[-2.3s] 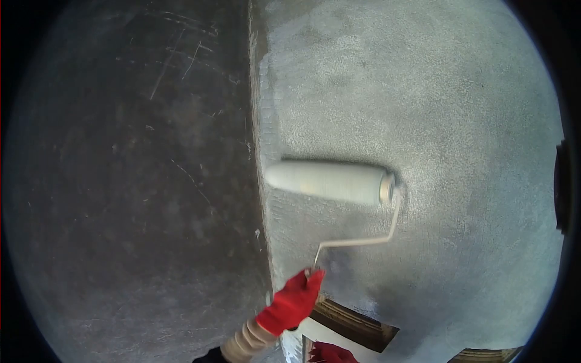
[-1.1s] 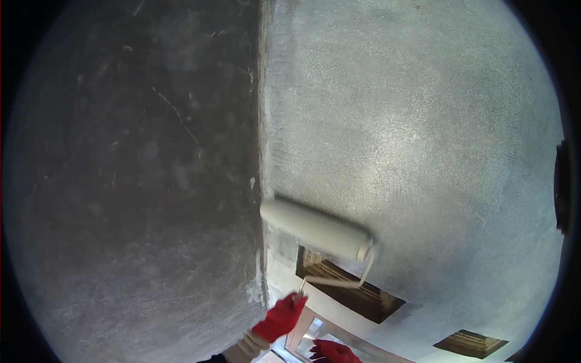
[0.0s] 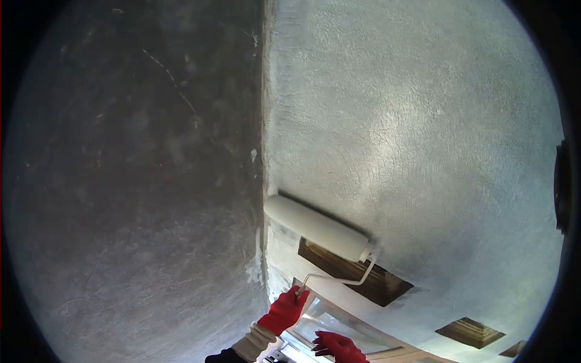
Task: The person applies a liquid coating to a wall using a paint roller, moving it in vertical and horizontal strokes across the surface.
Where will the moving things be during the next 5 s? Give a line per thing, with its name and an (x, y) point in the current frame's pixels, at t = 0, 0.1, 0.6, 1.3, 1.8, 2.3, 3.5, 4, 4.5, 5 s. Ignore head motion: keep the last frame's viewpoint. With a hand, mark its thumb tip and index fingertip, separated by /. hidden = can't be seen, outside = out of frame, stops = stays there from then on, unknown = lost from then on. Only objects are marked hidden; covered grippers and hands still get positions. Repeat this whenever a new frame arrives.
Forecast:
white paint roller: (319, 228) (315, 248) (338, 246) (323, 281) (368, 283) (368, 277) (358, 283) (357, 273) (359, 267) (352, 258)
left hand: (308, 291)/(302, 293) (305, 305)/(297, 305) (326, 303)/(318, 305) (318, 330)/(309, 330) (349, 337)/(352, 320) (347, 339)/(350, 323) (334, 340)/(335, 324) (330, 335)/(334, 315) (327, 329)/(330, 310) (320, 326)/(324, 314)
right hand: (329, 338)/(317, 334) (327, 338)/(316, 334) (343, 340)/(331, 336) (333, 339)/(336, 328) (356, 319)/(348, 323) (358, 315)/(350, 321) (340, 320)/(333, 327) (338, 308)/(331, 315) (337, 305)/(329, 312) (328, 300)/(321, 307)

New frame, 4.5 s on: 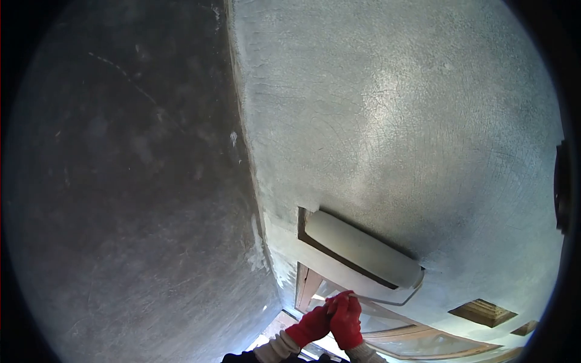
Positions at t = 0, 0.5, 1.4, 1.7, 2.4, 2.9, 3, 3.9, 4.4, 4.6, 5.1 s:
white paint roller: (364, 249) (356, 240) (356, 242) (325, 235) (302, 241) (302, 226) (303, 212) (296, 100) (297, 78) outside hidden
left hand: (336, 317)/(337, 297) (328, 314)/(331, 301) (326, 317)/(329, 305) (306, 310)/(308, 301) (287, 299)/(290, 292) (287, 296)/(288, 294) (285, 285)/(287, 284) (279, 216)/(271, 234) (284, 194)/(271, 220) (284, 92)/(275, 137) outside
right hand: (343, 294)/(335, 301) (333, 289)/(326, 297) (331, 290)/(324, 298) (301, 284)/(296, 292) (286, 280)/(281, 287) (280, 271)/(275, 278) (281, 260)/(276, 268) (286, 313)/(281, 298) (275, 305)/(278, 279) (252, 280)/(265, 230) (246, 36)/outside

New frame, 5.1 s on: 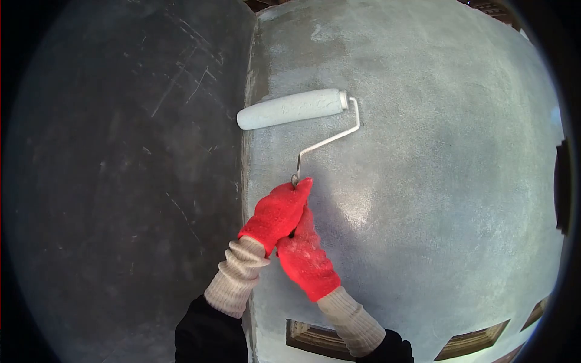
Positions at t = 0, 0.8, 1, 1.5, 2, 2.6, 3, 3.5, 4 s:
white paint roller: (292, 108) (350, 74) (356, 121) (353, 130) (350, 121) (345, 117) (340, 110) (337, 116) (337, 188)
left hand: (310, 179)/(299, 197) (226, 254)/(238, 260) (220, 256)/(230, 263) (211, 258)/(220, 268) (204, 261)/(216, 272) (207, 261)/(218, 271) (214, 263)/(223, 273) (221, 269)/(230, 279) (330, 311)/(329, 296)
right hand: (276, 230)/(299, 199) (372, 193)/(391, 159) (366, 250)/(385, 216) (371, 249)/(384, 212) (371, 245)/(384, 207) (369, 247)/(380, 209) (364, 243)/(376, 203) (352, 247)/(369, 207) (323, 314)/(347, 286)

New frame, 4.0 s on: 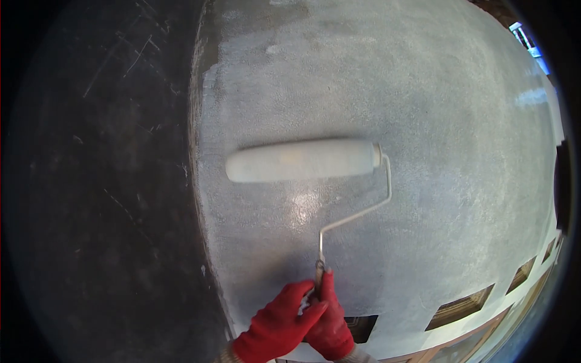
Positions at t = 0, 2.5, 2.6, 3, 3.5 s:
white paint roller: (302, 161) hidden (263, 189) (293, 186) (305, 39)

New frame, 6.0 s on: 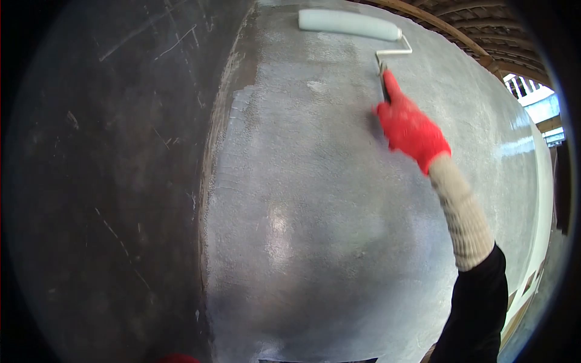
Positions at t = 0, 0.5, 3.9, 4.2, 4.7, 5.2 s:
white paint roller: (350, 24) (349, 31) hidden (310, 171) (385, 143) (394, 64)
left hand: outside (372, 202)/(362, 181) unknown
right hand: (381, 104)/(387, 74) (357, 121)/(368, 100) unknown

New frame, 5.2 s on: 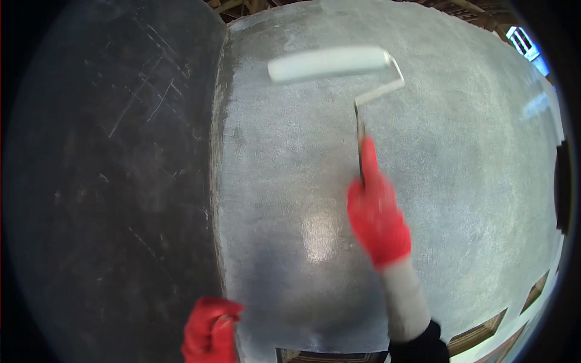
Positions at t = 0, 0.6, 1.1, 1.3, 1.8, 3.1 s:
white paint roller: (329, 64) (291, 35) (312, 37) (329, 31) (334, 43) (367, 136)
left hand: (228, 316)/(237, 312) (177, 325)/(188, 329) (173, 328)/(185, 331) (173, 329)/(184, 331) (180, 331)/(190, 334) (176, 339)/(185, 342)
right hand: (359, 187)/(370, 140) (345, 119)/(349, 82) (374, 136)/(384, 102) (385, 114)/(393, 86) (401, 137)/(401, 102) (407, 270)/(416, 231)

